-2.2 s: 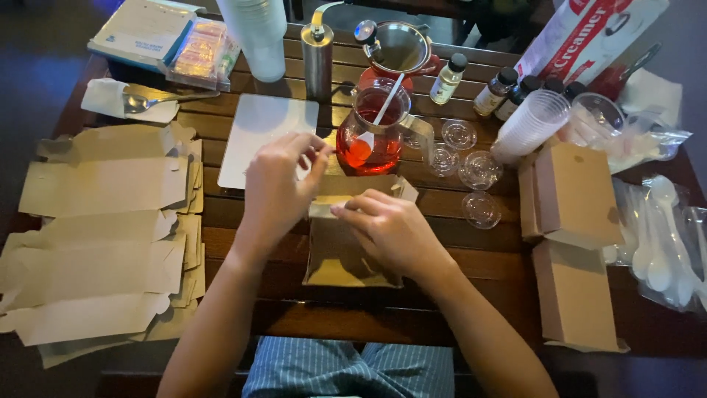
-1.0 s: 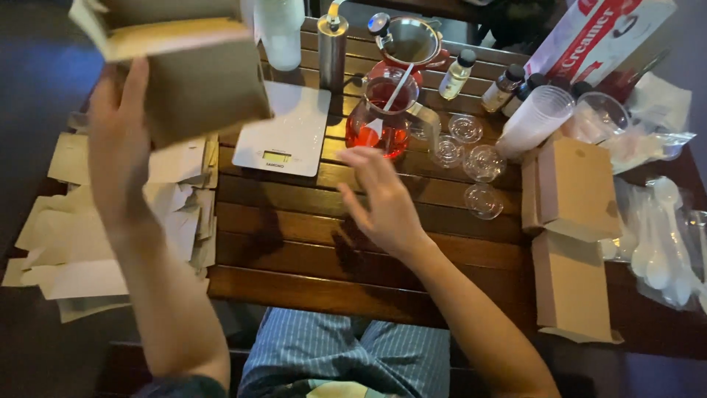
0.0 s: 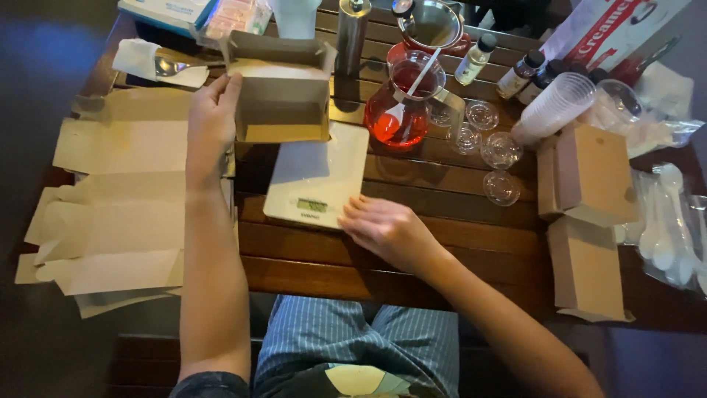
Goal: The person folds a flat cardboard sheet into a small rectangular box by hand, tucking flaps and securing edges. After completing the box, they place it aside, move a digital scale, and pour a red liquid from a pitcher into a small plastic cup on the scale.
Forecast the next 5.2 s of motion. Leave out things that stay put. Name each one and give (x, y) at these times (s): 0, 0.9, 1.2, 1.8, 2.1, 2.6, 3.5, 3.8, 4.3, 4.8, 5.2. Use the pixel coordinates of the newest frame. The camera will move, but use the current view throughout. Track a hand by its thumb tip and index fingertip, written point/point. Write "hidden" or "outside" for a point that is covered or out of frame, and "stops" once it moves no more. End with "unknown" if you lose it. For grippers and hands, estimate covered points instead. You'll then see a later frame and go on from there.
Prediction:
white digital scale: (318, 175) (376, 229) (377, 229) (377, 229) (377, 229) (377, 229) (377, 229) (375, 230) (367, 227) (356, 217) (356, 217)
small clear plastic cup: hidden hidden hidden hidden (597, 79) (466, 131) (376, 221) stops
left hand: (237, 73)/(242, 102) (234, 86)/(222, 63) (252, 71)/(265, 55) (274, 79)/(282, 69) (274, 79)/(284, 69) (277, 82)/(289, 72) (378, 166)/(373, 161) (374, 172)/(372, 172) (359, 163)/(361, 158) (358, 156)/(351, 155) (386, 165)/(387, 151)
right hand: (350, 234)/(341, 223) (413, 310)/(411, 276) (517, 204)/(518, 181) (547, 88)/(598, 57) (570, 75)/(617, 49) (455, 158)/(472, 103) (428, 191)/(427, 173) (414, 215)/(408, 171) (408, 207)/(397, 179) (432, 162)/(432, 146) (445, 119)/(458, 105)

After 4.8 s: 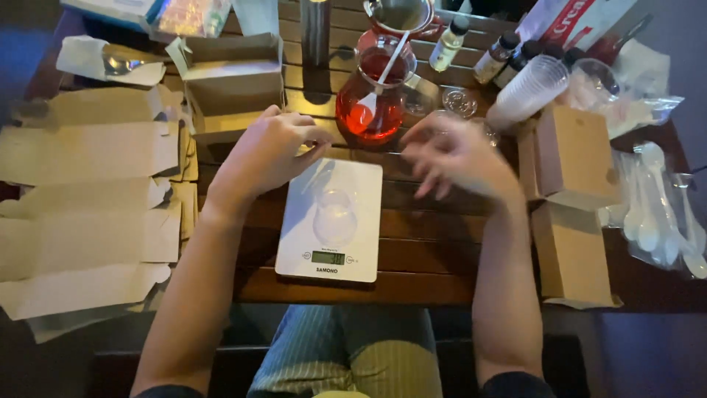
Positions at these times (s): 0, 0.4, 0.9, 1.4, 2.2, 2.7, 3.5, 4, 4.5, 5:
small clear plastic cup: (335, 216) (335, 216) (338, 200) (341, 199) (341, 199) (341, 199) (367, 193) (375, 185) stops
glass pitcher of red liquid: (373, 97) (373, 97) (407, 121) (434, 172) (433, 189) stops
white plastic spoon: (382, 77) (382, 77) (420, 108) (450, 162) (449, 180) (449, 178) (429, 170) (443, 160) (431, 183) (445, 161)
left hand: (329, 150)/(322, 150) (356, 158)/(359, 144) (337, 236)/(361, 167) (299, 251)/(346, 156) (310, 234)/(331, 145) (326, 216)/(343, 130) (370, 209)/(382, 162) (371, 201)/(377, 151) stops
right hand: (406, 152)/(407, 136) (419, 106)/(432, 91) (434, 169)/(444, 150) (475, 232)/(465, 216) (479, 248)/(471, 237) (471, 172)/(491, 188) (441, 157)/(434, 152) (455, 170)/(446, 157) (449, 176)/(441, 165) (456, 158)/(451, 153)

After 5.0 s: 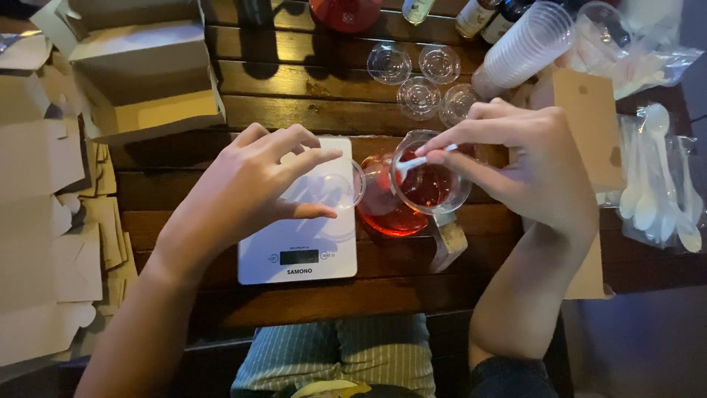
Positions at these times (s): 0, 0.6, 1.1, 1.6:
white plastic spoon: (418, 161) (446, 139) (438, 128) (408, 132)
left hand: (336, 217)/(336, 152) (333, 223)/(335, 159) (332, 223)/(334, 163) (333, 223)/(329, 165)
right hand: (430, 163)/(423, 155) (500, 71)/(479, 96) (514, 54)/(493, 73) (475, 72)/(449, 94)

